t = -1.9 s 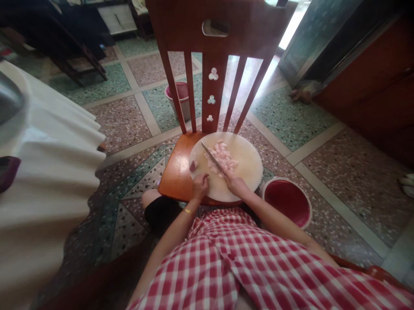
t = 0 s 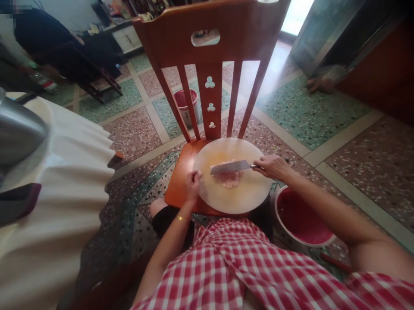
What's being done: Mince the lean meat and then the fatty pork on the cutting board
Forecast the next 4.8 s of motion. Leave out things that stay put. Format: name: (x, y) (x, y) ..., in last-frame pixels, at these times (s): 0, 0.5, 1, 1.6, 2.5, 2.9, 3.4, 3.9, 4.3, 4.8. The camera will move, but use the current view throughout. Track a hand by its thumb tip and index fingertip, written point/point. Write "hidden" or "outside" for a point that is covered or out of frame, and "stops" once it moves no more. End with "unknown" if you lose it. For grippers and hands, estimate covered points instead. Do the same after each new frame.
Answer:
steel cleaver with black handle: (233, 167) (229, 167) (229, 165) (227, 145) (214, 166) (212, 171) (217, 175) (221, 159) (216, 164) (209, 153)
left hand: (197, 175)/(199, 172) (198, 162)/(199, 162) unknown
right hand: (253, 169)/(257, 166) (245, 185)/(245, 174) (240, 186)/(241, 172) (242, 186)/(241, 168) (231, 191)/(228, 176) (229, 193)/(226, 178) (230, 194)/(227, 180) (235, 188)/(233, 172) (231, 189)/(228, 174) (230, 188)/(227, 173)

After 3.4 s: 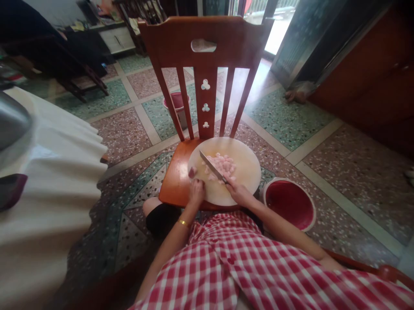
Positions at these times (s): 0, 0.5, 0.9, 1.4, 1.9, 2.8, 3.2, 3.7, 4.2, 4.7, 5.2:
steel cleaver with black handle: (213, 167) (216, 151) (212, 157) (206, 146) (211, 164) (210, 161) (224, 152) (225, 146) (226, 160) (228, 145) (229, 161)
left hand: (202, 184)/(203, 184) (208, 174)/(212, 171) (202, 183)/(206, 181) stops
right hand: (226, 184)/(222, 172) (230, 177)/(228, 163) (226, 179)/(223, 166) (225, 178)/(223, 164) (225, 179)/(221, 166) (227, 183)/(224, 170) (239, 179)/(236, 167) (240, 173)/(238, 160) (239, 175)/(237, 165) (243, 174)/(241, 163) (243, 177)/(240, 167)

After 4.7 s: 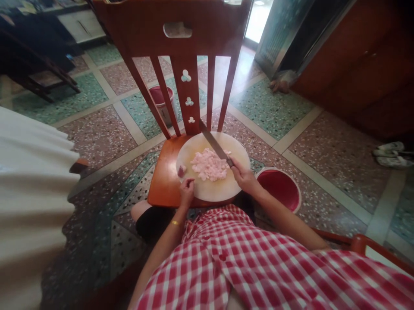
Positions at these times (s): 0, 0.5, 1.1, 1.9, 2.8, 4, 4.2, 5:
steel cleaver with black handle: (214, 143) (217, 159) (217, 141) (216, 143) hidden (228, 150) (228, 152) (227, 157)

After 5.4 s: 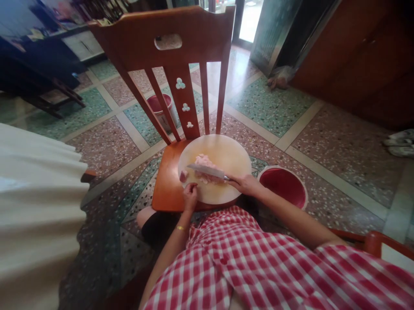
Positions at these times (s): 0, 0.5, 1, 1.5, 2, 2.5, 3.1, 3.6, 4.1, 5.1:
steel cleaver with black handle: (208, 171) (240, 178) (201, 156) (191, 142) (201, 169) (195, 166) (196, 172) (196, 180) (195, 168) (195, 155)
left hand: (194, 187)/(197, 185) (195, 187)/(198, 185) (194, 188)/(197, 186) (195, 188)/(198, 187) (195, 189)/(197, 187) (188, 187)/(191, 185) (185, 177)/(184, 172) (172, 182)/(170, 181) (186, 185)/(183, 182) (185, 183)/(182, 181)
right hand: (230, 183)/(226, 175) (250, 200)/(245, 199) (215, 177)/(212, 171) (214, 174)/(211, 160) (216, 182)/(211, 172) (213, 188)/(208, 176) (214, 189)/(210, 177) (220, 197)/(214, 187) (210, 187)/(208, 177) (215, 179)/(210, 166)

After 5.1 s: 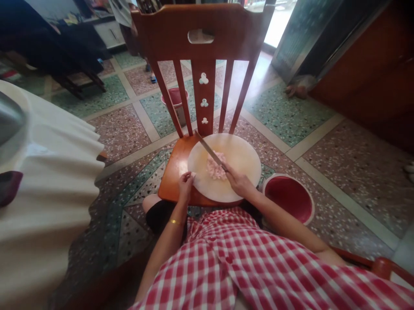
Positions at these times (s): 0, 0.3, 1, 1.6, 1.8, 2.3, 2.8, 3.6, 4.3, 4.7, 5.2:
steel cleaver with black handle: (210, 150) (215, 158) (218, 160) (212, 138) (215, 153) (214, 138) (220, 159) (223, 147) (227, 142) (217, 143) (214, 160)
right hand: (226, 176)/(222, 162) (229, 178)/(225, 165) (230, 176)/(227, 165) (229, 171)/(226, 159) (229, 173)/(226, 162) (230, 170)/(228, 158) (234, 175)/(231, 165) (239, 150)/(242, 156) (242, 176)/(242, 168) (235, 174)/(233, 160) (231, 183)/(228, 169)

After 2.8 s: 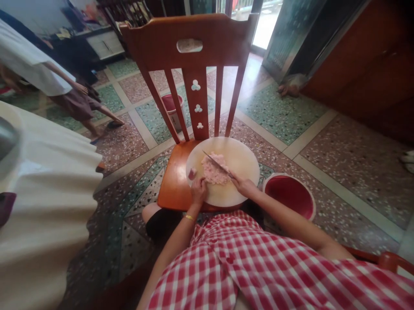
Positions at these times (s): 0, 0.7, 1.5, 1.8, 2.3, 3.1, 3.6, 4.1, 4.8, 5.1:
steel cleaver with black handle: (217, 163) (219, 151) (222, 146) (213, 148) (211, 165) (210, 171) (210, 168) (208, 172) (212, 192) (218, 181)
left hand: (202, 181)/(204, 179) (202, 182)/(205, 180) (201, 182)/(204, 179) (202, 182)/(204, 180) (202, 182)/(204, 180) (200, 183)/(202, 180) (195, 186)/(197, 184) (192, 185)/(194, 182) (179, 190)/(181, 188) (179, 193)/(180, 190)
right hand: (232, 178)/(228, 169) (235, 152)/(239, 158) (239, 180)/(239, 171) (232, 178)/(230, 164) (230, 187)/(225, 173) (227, 189)/(222, 177) (225, 191)/(221, 178) (230, 201)/(224, 186) (242, 207)/(232, 198) (244, 192)/(234, 185)

